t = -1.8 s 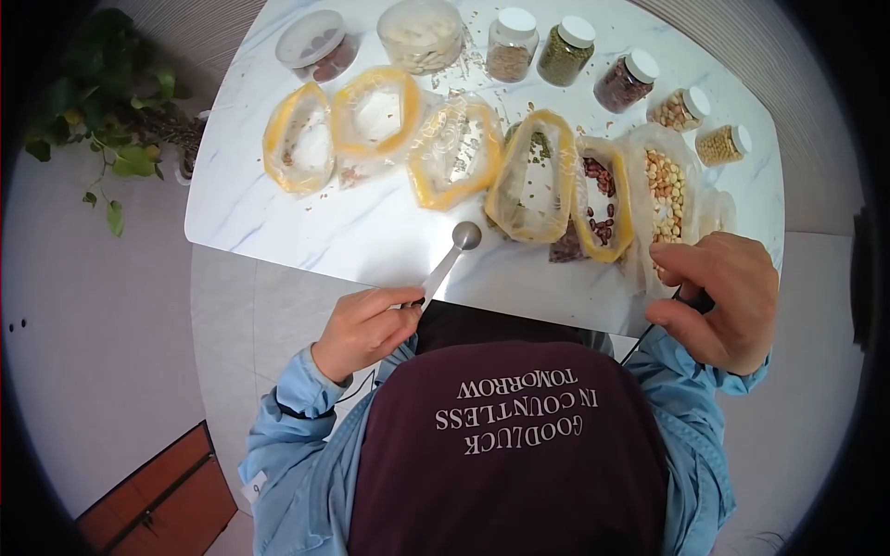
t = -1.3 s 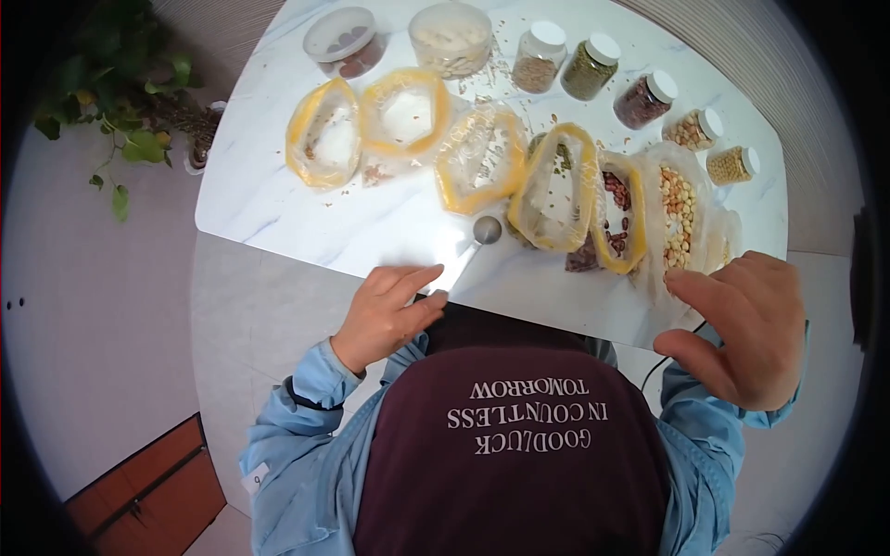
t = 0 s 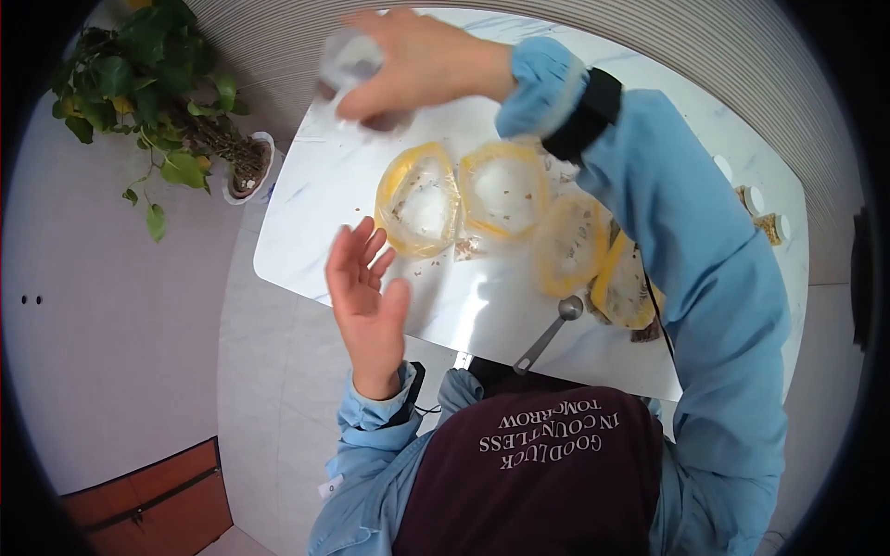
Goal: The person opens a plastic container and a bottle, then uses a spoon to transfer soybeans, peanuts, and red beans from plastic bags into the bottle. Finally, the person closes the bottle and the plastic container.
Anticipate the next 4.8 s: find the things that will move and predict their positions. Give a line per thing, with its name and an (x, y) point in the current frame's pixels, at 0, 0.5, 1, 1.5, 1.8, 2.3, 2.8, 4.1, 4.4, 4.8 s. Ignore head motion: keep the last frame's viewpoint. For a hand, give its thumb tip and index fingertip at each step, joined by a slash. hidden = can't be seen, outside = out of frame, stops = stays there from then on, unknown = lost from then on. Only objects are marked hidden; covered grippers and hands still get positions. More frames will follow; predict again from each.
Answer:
small clear plastic container: (367, 86) (428, 340) (488, 398) (479, 376) (354, 248) (359, 212) (373, 200) (542, 317) (601, 342) (623, 371)
small translucent round lid: (356, 63) (446, 341) (516, 404) (659, 446) (763, 392) (747, 363) (732, 358) (699, 364) (676, 377) (661, 389)
dried red dates: (378, 111) (418, 335) (473, 366) (475, 365) (349, 247) (363, 218) (377, 214) (468, 199) stops
left hand: (388, 271)/(352, 224) (332, 381)/(389, 279) (388, 361)/(482, 304) (379, 339)/(485, 330) (285, 265)/(340, 222) (322, 210)/(343, 191) (373, 198)/(352, 170) (436, 321)/(520, 234) (551, 362)/(577, 259) (622, 378)/(609, 300)
right hand: (357, 112)/(351, 36) (441, 402)/(387, 311) (511, 455)/(457, 426) (641, 475)/(649, 469) (707, 450)/(802, 346) (696, 430)/(776, 304) (691, 425)/(766, 297) (652, 422)/(719, 334) (636, 426)/(688, 351) (625, 428)/(649, 412)

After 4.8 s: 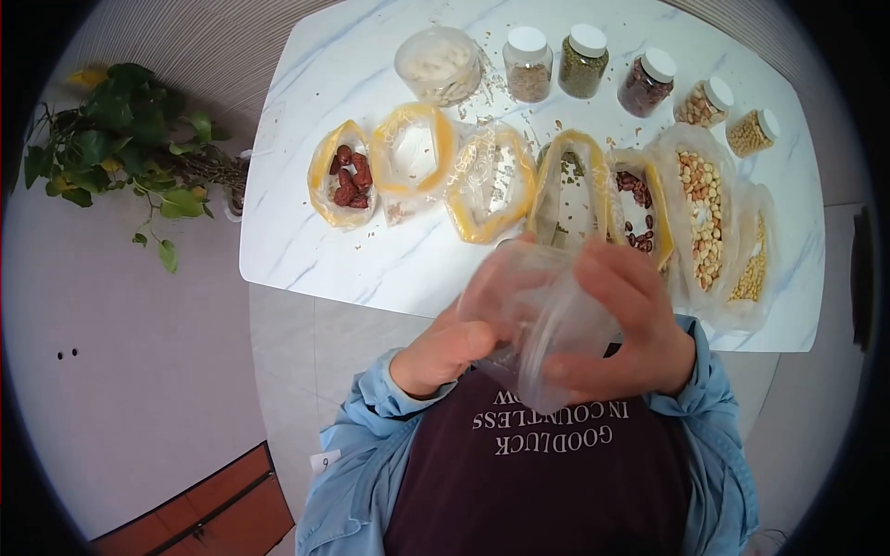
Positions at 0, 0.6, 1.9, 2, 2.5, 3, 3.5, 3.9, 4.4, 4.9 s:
small clear plastic container: (517, 313) (526, 323) (343, 68) (347, 73) (354, 90) stops
small translucent round lid: (573, 334) (585, 339) (334, 55) (337, 60) (346, 83) stops
yellow-rimmed plastic bag: (343, 175) (343, 175) (343, 175) (343, 175) (345, 166) (338, 170) (354, 165) (353, 196) stops
left hand: (476, 320)/(517, 235) (510, 413)/(511, 223) (359, 74)/(298, 57) (361, 79)/(303, 59) (370, 206)/(354, 187) (355, 215)/(347, 212) (397, 211)/(384, 178) (418, 218)/(406, 201) (420, 163)/(391, 94) (461, 101)/(424, 31)
right hand: (547, 383)/(537, 364) (540, 410)/(558, 333) (587, 325)/(590, 267) (587, 321)/(590, 267) (581, 323)/(580, 276) (572, 335)/(570, 294) (570, 341)/(568, 304) (572, 342)/(571, 305) (577, 346)/(575, 310) (591, 353)/(594, 317)

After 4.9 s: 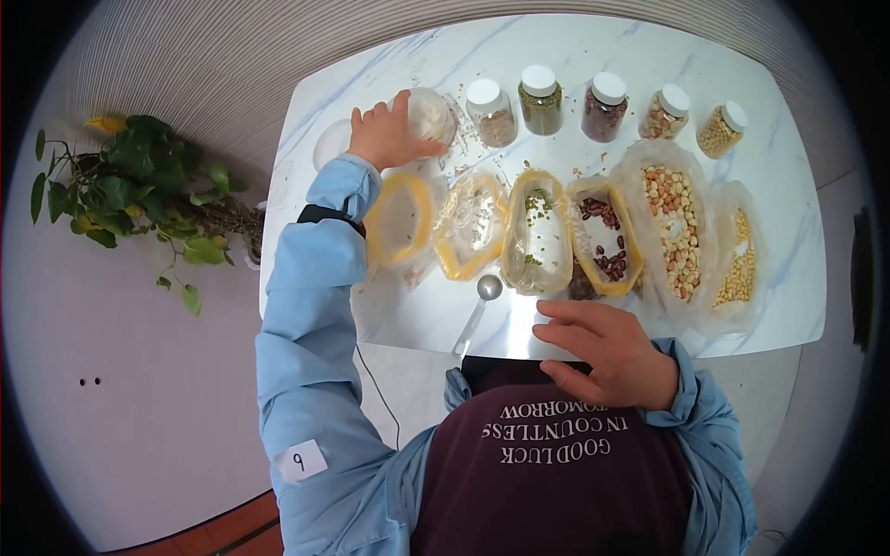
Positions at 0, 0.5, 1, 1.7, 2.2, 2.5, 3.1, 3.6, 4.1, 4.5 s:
large clear plastic container: (424, 126) (384, 140) (499, 369) (501, 356) (481, 352) (490, 353) (494, 377) (321, 269) (328, 250) (332, 245)
large translucent round lid: (419, 117) (363, 130) (499, 372) (507, 353) (508, 355) (507, 358) (529, 411) (555, 382) (559, 373) (556, 372)
large white beans: (430, 128) (384, 140) (503, 375) (507, 354) (483, 352) (495, 355) (492, 377) (323, 268) (329, 249) (337, 243)
left hand: (438, 155)/(402, 93) (401, 195)/(338, 90) (491, 440)/(478, 315) (460, 436)/(485, 281) (418, 345)/(502, 278) (422, 315)/(504, 295) (445, 304)/(520, 326) (267, 277)/(322, 232) (277, 253)/(330, 222) (277, 249)/(333, 222)
right hand: (549, 368)/(544, 335) (544, 364)/(540, 310) (521, 434)/(524, 310) (498, 444)/(550, 323) (498, 428)/(498, 317) (492, 421)/(480, 336) (535, 472)/(513, 390) (546, 458)/(560, 334) (551, 450)/(557, 328) (548, 444)/(557, 327)

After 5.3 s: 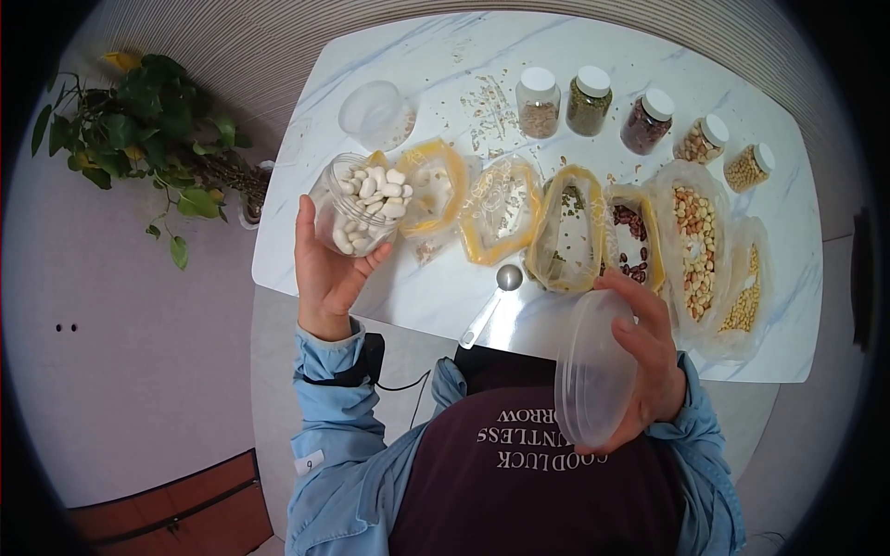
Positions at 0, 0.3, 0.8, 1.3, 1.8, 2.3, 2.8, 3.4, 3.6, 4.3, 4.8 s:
large clear plastic container: (355, 206) (357, 205) (358, 205) (360, 204) (361, 205) (360, 199) (359, 193) (370, 189) (373, 187) (379, 177) (390, 175)
large translucent round lid: (595, 370) (595, 369) (595, 369) (595, 369) (595, 369) (595, 370) (654, 366) (696, 348) (691, 346) (676, 350) (663, 350)
large white beans: (367, 204) (375, 201) (381, 201) (386, 199) (383, 204) (401, 195) (410, 192) (423, 186) (427, 186) (435, 185) (435, 185)
left hand: (304, 197)/(356, 186) (305, 199)/(357, 185) (306, 198)/(361, 183) (315, 195)/(365, 183) (314, 198)/(362, 185) (327, 192)/(348, 178) (326, 184)/(332, 169) (366, 191)/(332, 158) (373, 191)/(331, 153) (385, 191)/(336, 140) (403, 199)/(341, 134)

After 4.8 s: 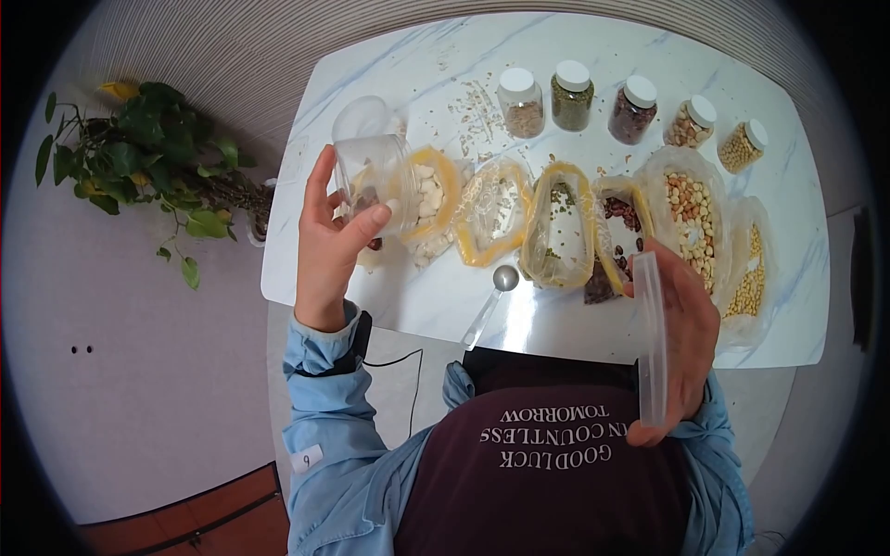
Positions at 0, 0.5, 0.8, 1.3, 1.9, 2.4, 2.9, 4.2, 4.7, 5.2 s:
large clear plastic container: (375, 188) (394, 229) (508, 327) (528, 380) (531, 376) (533, 372) (529, 361) (415, 100) (443, 103) (445, 100)
large translucent round lid: (651, 341) (633, 338) (573, 352) (567, 405) (577, 402) (585, 382) (560, 385) (409, 77) (439, 94) (439, 93)
left hand: (386, 210)/(329, 152) (368, 270)/(358, 182) (445, 326)/(511, 261) (499, 327)/(557, 364) (505, 395)/(547, 286) (516, 428)/(535, 281) (499, 323)/(550, 293) (388, 85)/(385, 93) (421, 98)/(400, 96) (464, 268)/(493, 228)
right hand: (616, 447)/(669, 271) (595, 426)/(656, 274) (550, 416)/(590, 322) (547, 444)/(523, 430) (544, 448)/(543, 417) (533, 447)/(545, 401) (526, 431)/(506, 393) (561, 386)/(561, 326) (565, 378)/(565, 323) (555, 377)/(553, 328)

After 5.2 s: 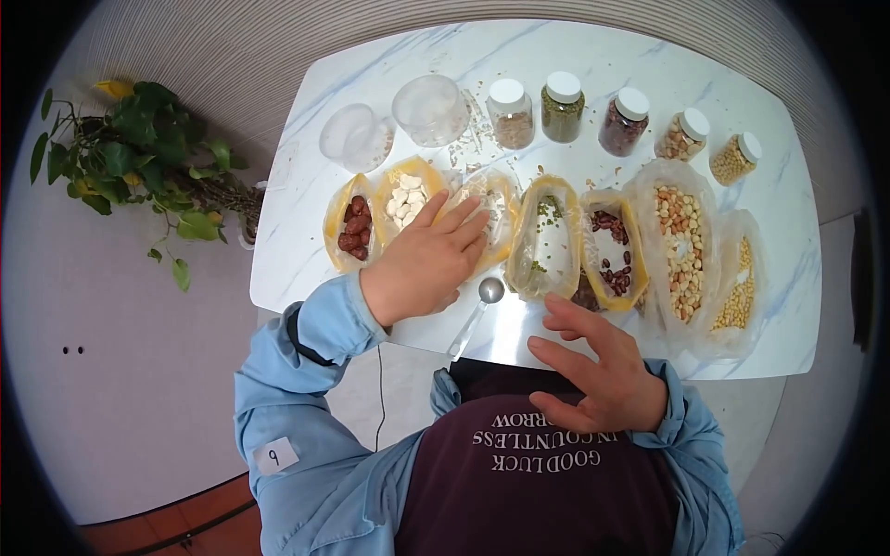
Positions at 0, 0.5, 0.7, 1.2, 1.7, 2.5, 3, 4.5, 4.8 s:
clear bottle of brown grains: (510, 121) (510, 121) (510, 121) (510, 121) (510, 121) (484, 78) (481, 378) (531, 407) (525, 413)
white bottle cap: (506, 92) (506, 92) (506, 92) (506, 92) (506, 92) (428, 57) (518, 381) (586, 411) (599, 409)
left hand: (450, 281)/(479, 241) (474, 270)/(489, 245) (476, 266)/(497, 245) (492, 270)/(508, 233) (490, 167)/(485, 113) (484, 113)/(440, 21) (493, 409)/(511, 352) (515, 448)/(553, 377) (507, 450)/(549, 388)
right hand: (536, 393)/(534, 346) (535, 394)/(532, 348) (532, 395)/(529, 349) (533, 399)/(528, 351) (534, 400)/(529, 355) (544, 402)/(543, 355) (530, 439)/(540, 364) (556, 432)/(566, 378) (578, 440)/(585, 383)

